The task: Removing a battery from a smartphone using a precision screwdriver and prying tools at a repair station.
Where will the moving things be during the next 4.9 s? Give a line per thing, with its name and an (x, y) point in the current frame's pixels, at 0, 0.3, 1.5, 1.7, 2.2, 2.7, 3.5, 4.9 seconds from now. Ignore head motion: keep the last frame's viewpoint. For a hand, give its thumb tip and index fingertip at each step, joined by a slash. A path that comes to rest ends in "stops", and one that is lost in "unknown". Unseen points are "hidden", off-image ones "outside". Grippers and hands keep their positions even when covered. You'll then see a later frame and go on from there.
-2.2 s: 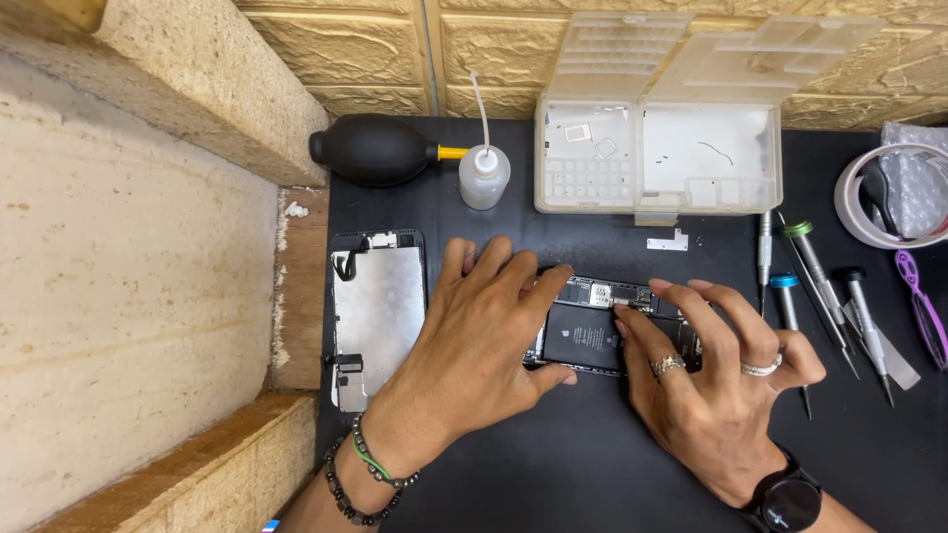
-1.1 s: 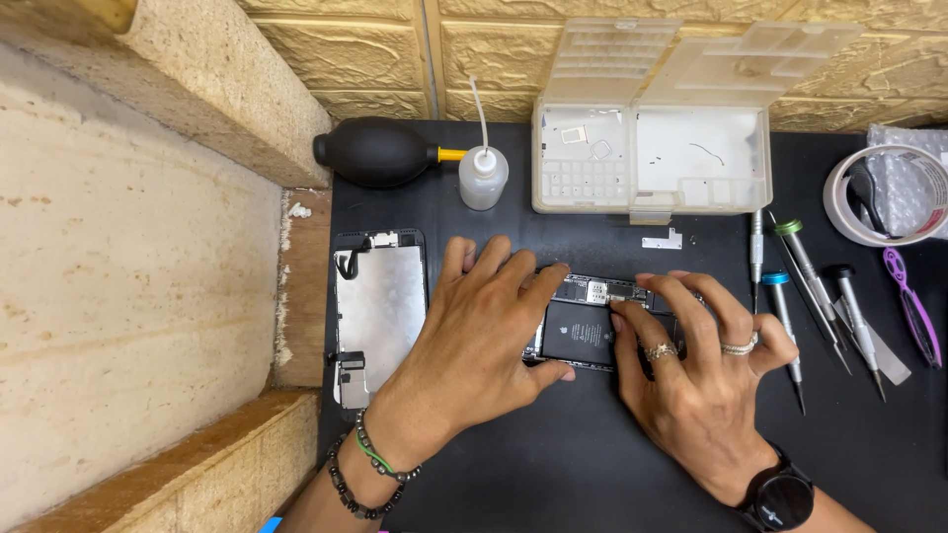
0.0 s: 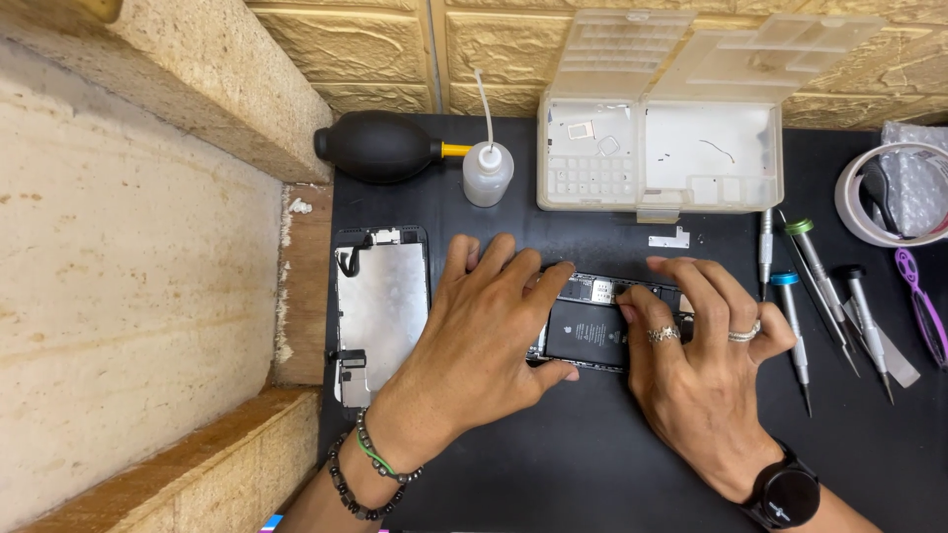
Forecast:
opened smartphone body with battery: (610, 324) (612, 325) (623, 321) (623, 320) (626, 321) (626, 320) (634, 334) (640, 340)
blue-capped precision screwdriver: (795, 339) (795, 339) (795, 339) (795, 339) (815, 311) (799, 319) stops
left hand: (574, 379)/(562, 274) (575, 379)/(563, 274) (574, 376)/(567, 264) (577, 372)/(570, 264) (578, 374)/(569, 264) (579, 373)/(567, 268) (592, 397)/(561, 305) (588, 397)/(576, 318)
right hand: (640, 286)/(634, 294) (654, 290)/(632, 296) (771, 324)/(806, 273) (801, 321)/(835, 258) (810, 315)/(825, 247) (796, 319)/(789, 261) (633, 325)/(638, 320) (639, 330)/(652, 325)

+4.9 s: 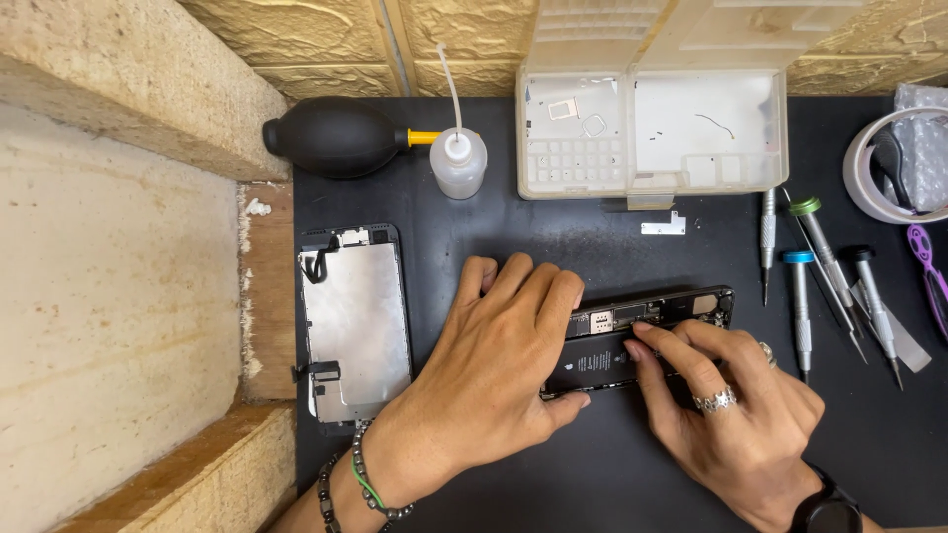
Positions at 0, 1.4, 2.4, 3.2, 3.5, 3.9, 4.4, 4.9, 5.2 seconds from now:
blue-capped precision screwdriver: (801, 318) (801, 318) (801, 318) (801, 318) (812, 325) (849, 299) (802, 268) (800, 272) (797, 260)
left hand: (580, 403)/(564, 323) (590, 395)/(574, 310) (591, 399)/(575, 297) (595, 397)/(585, 295) (598, 401)/(585, 297) (598, 399)/(610, 295) (603, 391)/(611, 341) stops
right hand: (633, 331)/(647, 326) (646, 319)/(658, 302) (710, 346)/(707, 317) (801, 322)/(835, 257) (805, 321)/(831, 250) (835, 299)/(909, 222) (782, 266)/(895, 227) (784, 269)/(892, 235) (791, 255)/(895, 217)

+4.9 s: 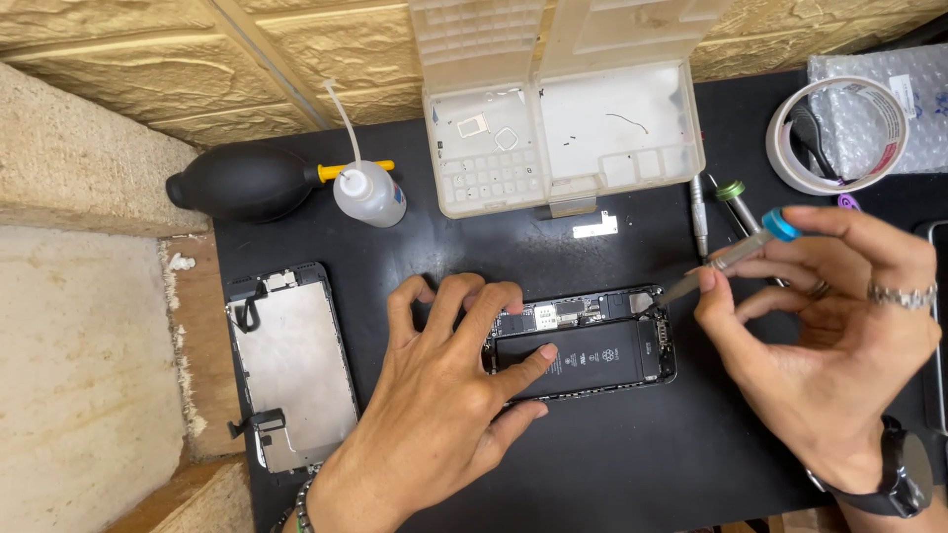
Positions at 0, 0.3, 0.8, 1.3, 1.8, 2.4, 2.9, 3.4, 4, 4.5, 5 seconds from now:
blue-capped precision screwdriver: (717, 265) (714, 253) (725, 260) (730, 266) (733, 278) (718, 270) (785, 257) (731, 281) stops
left hand: (543, 407)/(543, 357) (543, 408)/(544, 358) (543, 410)/(544, 360) (543, 408)/(544, 358) (539, 405)/(547, 354) (541, 402)/(549, 349) (540, 405)/(552, 347) (541, 408)/(556, 340) (540, 408)/(547, 314) (529, 413)/(555, 308) (530, 412)/(565, 316)
right hand: (706, 262)/(797, 219) (711, 247)/(800, 200) (714, 250)/(812, 215) (720, 253)/(776, 228) (736, 269)/(845, 253) (728, 263)/(805, 240) (784, 254)/(892, 204) (737, 264)/(763, 215) (636, 344)/(645, 320) (639, 351)/(645, 325) (645, 346)/(652, 321)

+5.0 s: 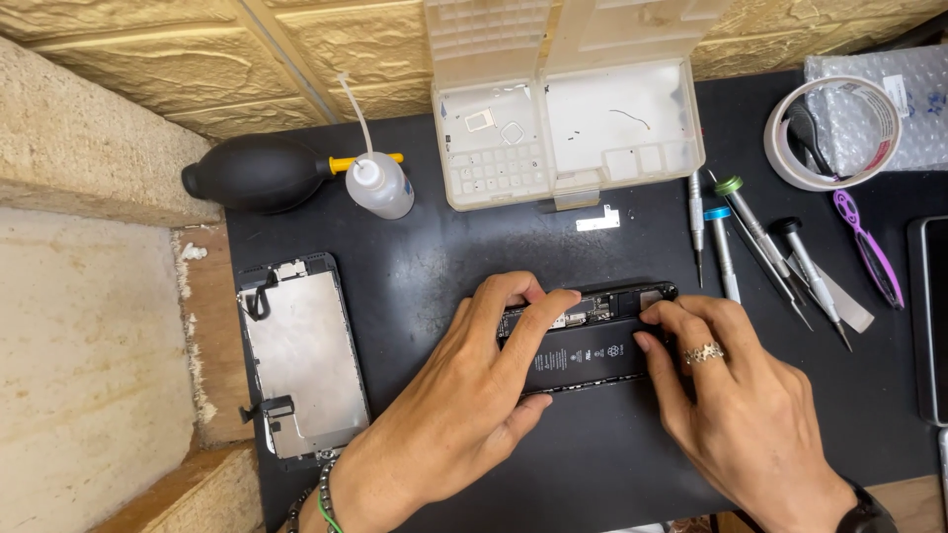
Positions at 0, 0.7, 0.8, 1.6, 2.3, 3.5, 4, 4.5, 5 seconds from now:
opened smartphone body with battery: (590, 339) (589, 338) (588, 338) (587, 335) (587, 334) (601, 353) stops
left hand: (538, 397)/(573, 302) (535, 400)/(568, 308) (534, 400)/(567, 308) (541, 391)/(558, 298) (568, 399)/(543, 296) (610, 483)/(574, 272) (610, 474)/(568, 268) (608, 478)/(565, 267) (610, 477)/(559, 268)
right hand: (649, 334)/(655, 310) (660, 320)/(657, 303) (655, 324)/(656, 304) (662, 376)/(652, 332) (660, 399)/(689, 341) (625, 290)/(630, 287) (629, 295)/(630, 281) (630, 295)/(632, 275) (658, 287)/(636, 279)

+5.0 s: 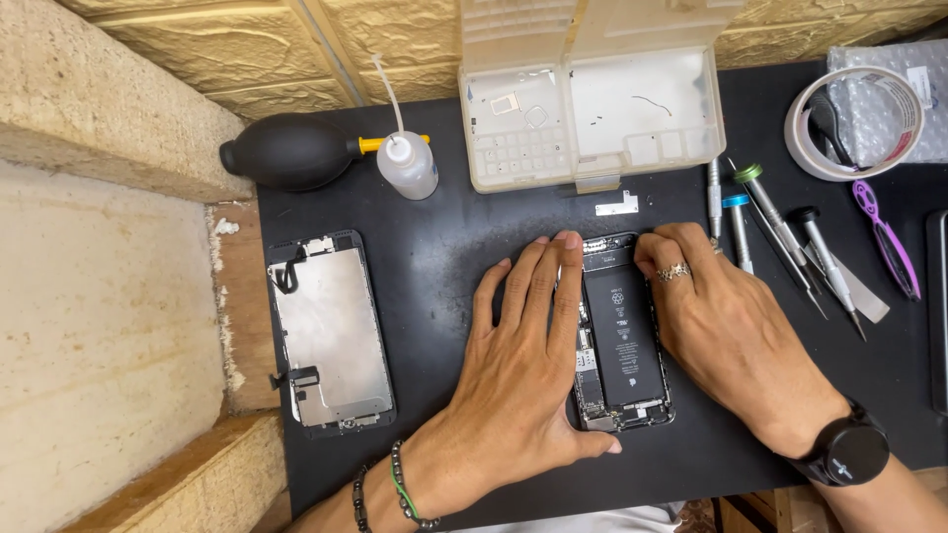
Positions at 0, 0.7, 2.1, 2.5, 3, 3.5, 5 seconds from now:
opened smartphone body with battery: (616, 333) (615, 333) (581, 332) (595, 334) (587, 337) (600, 338) (597, 325)
red-capped precision screwdriver: (714, 201) (714, 201) (714, 201) (708, 197) (723, 183) (785, 212) (735, 271)
left hand: (619, 454)/(576, 246) (620, 454)/(575, 246) (613, 398)/(575, 266) (554, 410)/(588, 254) (532, 411)/(571, 253) (542, 411)/(579, 254) (569, 390)/(580, 251)
right hand: (671, 270)/(650, 262) (668, 274)/(641, 254) (772, 233)/(808, 203) (718, 166)/(737, 102) (742, 149)/(732, 114) (774, 208)/(853, 169) (728, 262)/(813, 235)

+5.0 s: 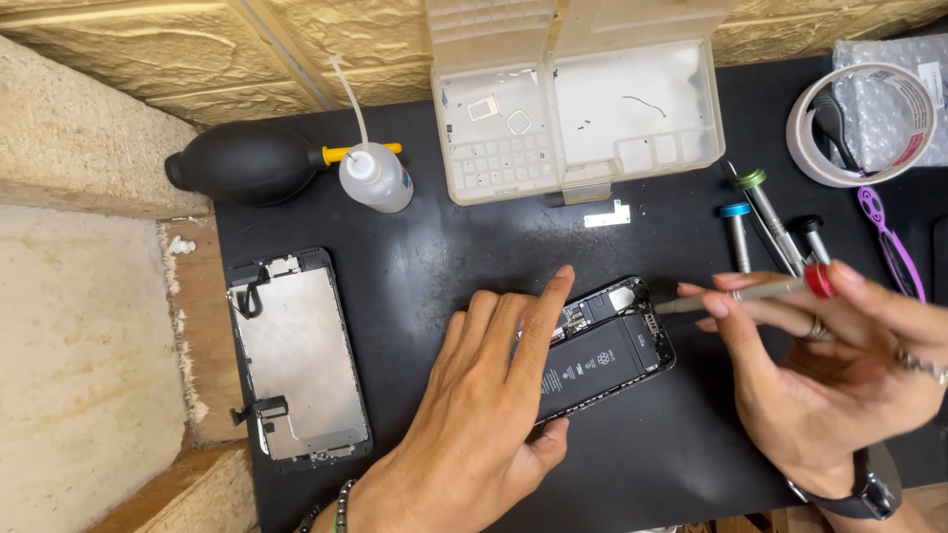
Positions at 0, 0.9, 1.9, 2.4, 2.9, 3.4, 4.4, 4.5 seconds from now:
red-capped precision screwdriver: (736, 296) (705, 256) (698, 249) (687, 241) (688, 244) (713, 257) stops
left hand: (557, 421)/(567, 274) (555, 421)/(567, 279) (560, 421)/(565, 279) (556, 421)/(566, 279) (558, 421)/(564, 280) (557, 422)/(565, 279) (554, 421)/(565, 296) (551, 424)/(567, 304)
right hand: (728, 284)/(824, 261) (706, 252)/(779, 207) (683, 265)/(761, 189) (670, 255)/(735, 180) (690, 254)/(734, 176) (698, 255)/(729, 187) (736, 241)/(742, 188) (737, 240)/(741, 188)

